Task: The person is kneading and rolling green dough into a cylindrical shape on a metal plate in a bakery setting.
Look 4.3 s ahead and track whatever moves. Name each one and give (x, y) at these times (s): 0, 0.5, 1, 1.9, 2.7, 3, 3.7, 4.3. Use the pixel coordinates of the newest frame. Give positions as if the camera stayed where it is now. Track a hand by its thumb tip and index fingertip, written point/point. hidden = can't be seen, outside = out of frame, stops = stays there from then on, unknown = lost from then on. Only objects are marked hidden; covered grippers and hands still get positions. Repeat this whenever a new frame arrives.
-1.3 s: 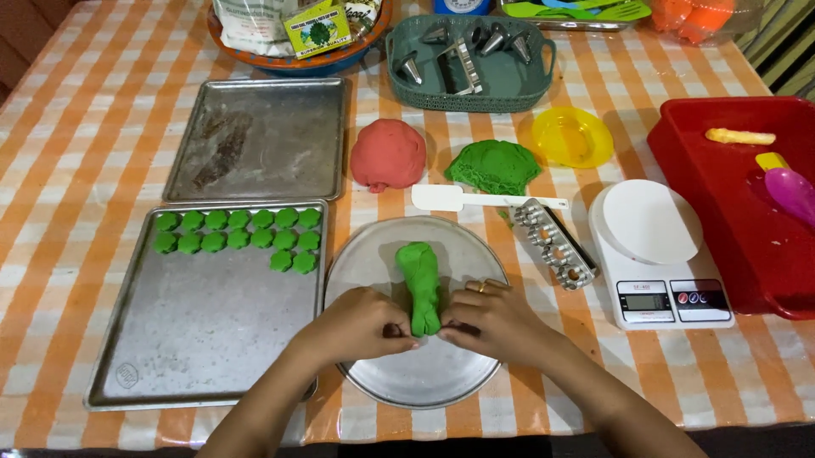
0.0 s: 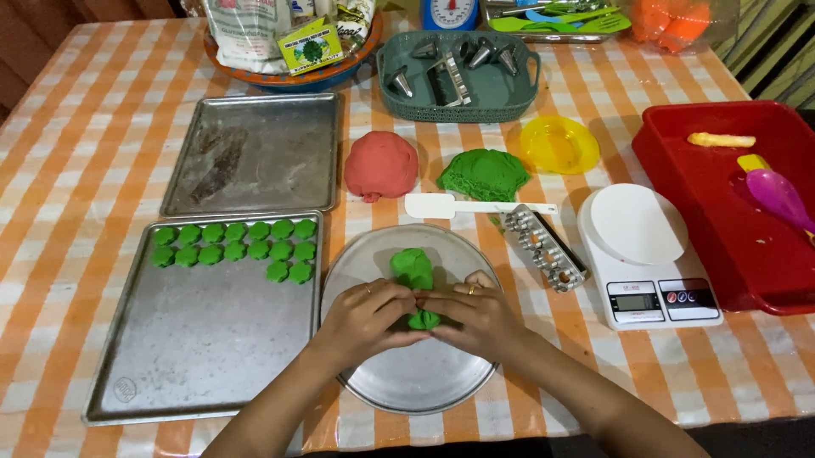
smooth piece of green dough: (415, 282) (419, 283) (417, 280) (414, 276) (398, 271) (406, 257) (398, 262) (384, 287)
left hand: (431, 330)/(415, 311) (425, 315)/(419, 304) (431, 320)/(420, 278) (424, 318)/(419, 283) (401, 296)/(397, 255) (402, 290)/(395, 249) (379, 273)/(387, 249) (377, 301)/(380, 247)
right hand: (421, 323)/(419, 303) (432, 324)/(435, 289) (432, 290)/(436, 280) (420, 305)/(422, 286) (402, 294)/(392, 275) (403, 276)/(399, 249) (396, 289)/(388, 244) (381, 312)/(392, 264)

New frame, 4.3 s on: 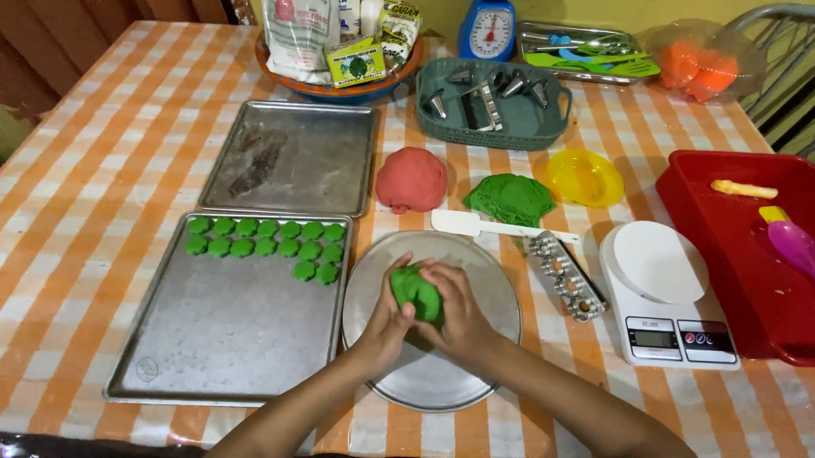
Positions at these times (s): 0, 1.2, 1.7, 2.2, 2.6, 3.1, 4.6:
smooth piece of green dough: (415, 294) (451, 318) (454, 317) (451, 328) (453, 319) (438, 322) (440, 338)
left hand: (413, 305)/(414, 255) (447, 315)/(455, 302) (456, 345)/(451, 285) (453, 322)/(455, 295) (456, 337)/(441, 271) (456, 340)/(444, 293) (469, 343)/(454, 318)
right hand: (409, 318)/(424, 273) (435, 354)/(442, 274) (440, 331)/(445, 295) (442, 307)/(438, 300) (456, 354)/(451, 295) (453, 328)/(458, 267) (437, 336)/(430, 319)

